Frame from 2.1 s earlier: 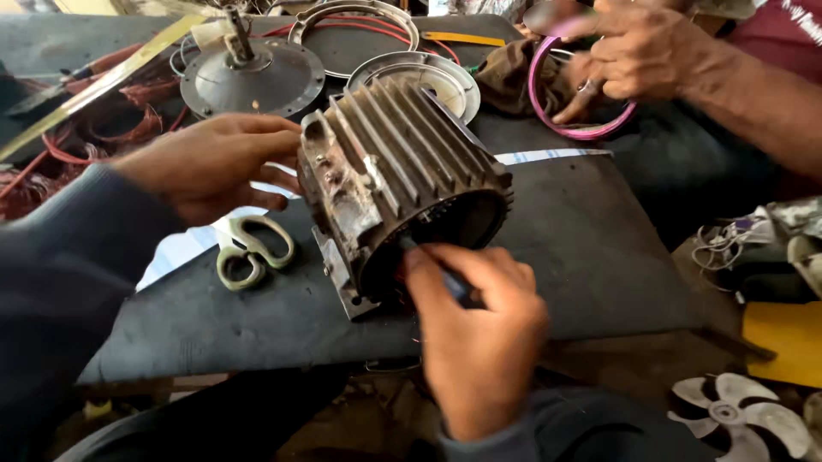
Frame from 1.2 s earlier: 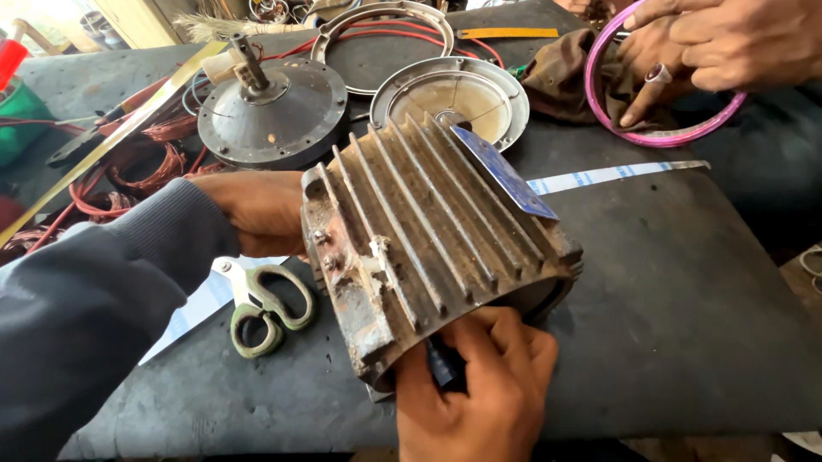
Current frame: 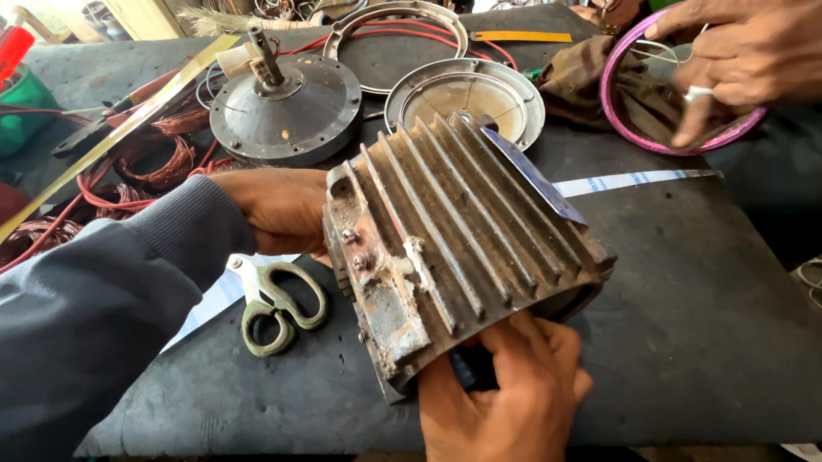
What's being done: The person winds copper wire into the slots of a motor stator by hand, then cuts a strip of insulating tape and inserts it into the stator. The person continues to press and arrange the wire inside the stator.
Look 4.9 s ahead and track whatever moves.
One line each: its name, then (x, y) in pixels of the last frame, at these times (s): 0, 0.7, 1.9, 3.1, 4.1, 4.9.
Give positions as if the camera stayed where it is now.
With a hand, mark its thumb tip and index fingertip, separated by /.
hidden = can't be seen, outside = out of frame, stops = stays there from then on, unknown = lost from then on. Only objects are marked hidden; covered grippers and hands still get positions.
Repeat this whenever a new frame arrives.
finned metal motor stator: (460, 250) (460, 250) (446, 240) (456, 255) (455, 252) (456, 247)
left hand: (379, 237)/(407, 226) (378, 234)/(410, 224) (367, 226)/(389, 230) (380, 232)/(406, 223) (382, 226)/(403, 220) (381, 211)/(393, 210)
right hand: (416, 348)/(450, 292) (418, 346)/(442, 297) (442, 335)/(461, 320) (430, 330)/(462, 293) (427, 342)/(447, 324) (438, 340)/(456, 321)

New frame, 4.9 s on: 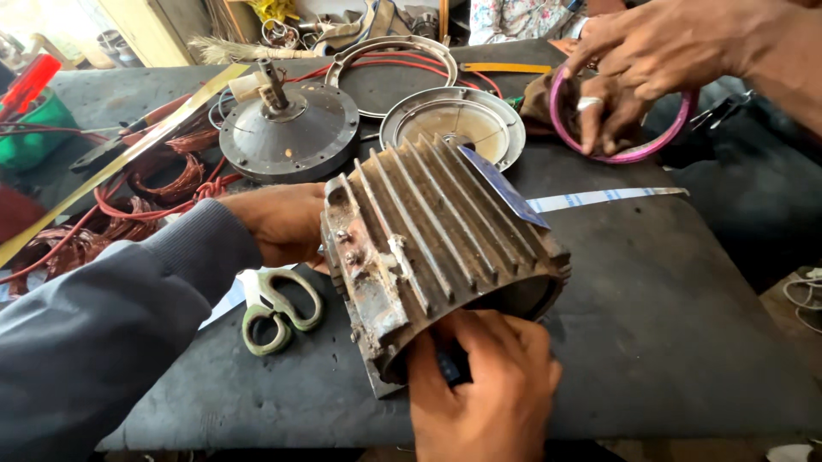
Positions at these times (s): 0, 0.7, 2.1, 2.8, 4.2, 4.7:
finned metal motor stator: (439, 257) (446, 255) (423, 247) (413, 255) (434, 261) (434, 261)
folded blue-white insulating strip: (447, 366) (593, 428) (446, 416) outside outside (456, 338)
left hand: (369, 224)/(381, 223) (373, 224)/(381, 233) (367, 236)/(388, 242) (357, 241)/(389, 248) (375, 395)/(401, 315) (383, 405)/(414, 323)
right hand: (417, 339)/(434, 322) (528, 358)/(522, 335) (416, 328)/(413, 307) (428, 435)/(409, 344) (487, 395)/(480, 363) (453, 347)/(447, 321)

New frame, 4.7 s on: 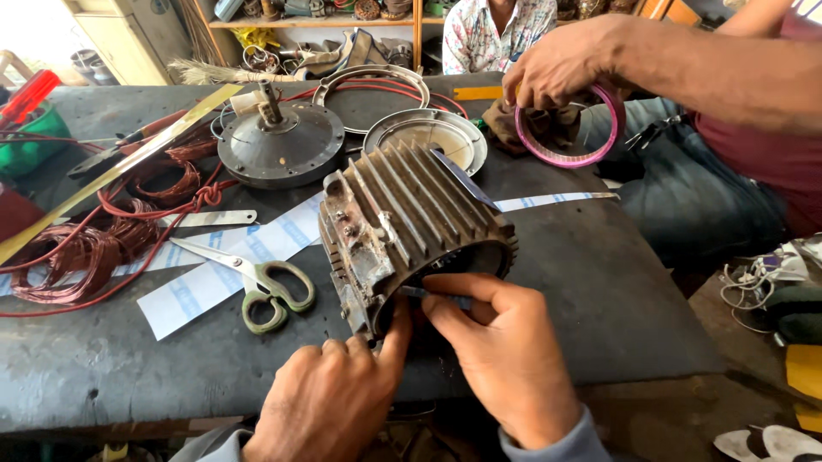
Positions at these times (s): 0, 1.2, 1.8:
left hand: (370, 358)/(396, 291) (373, 371)/(385, 314) (369, 374)/(387, 309)
right hand: (429, 300)/(423, 284) (410, 282)/(408, 277) (416, 285)/(411, 284)

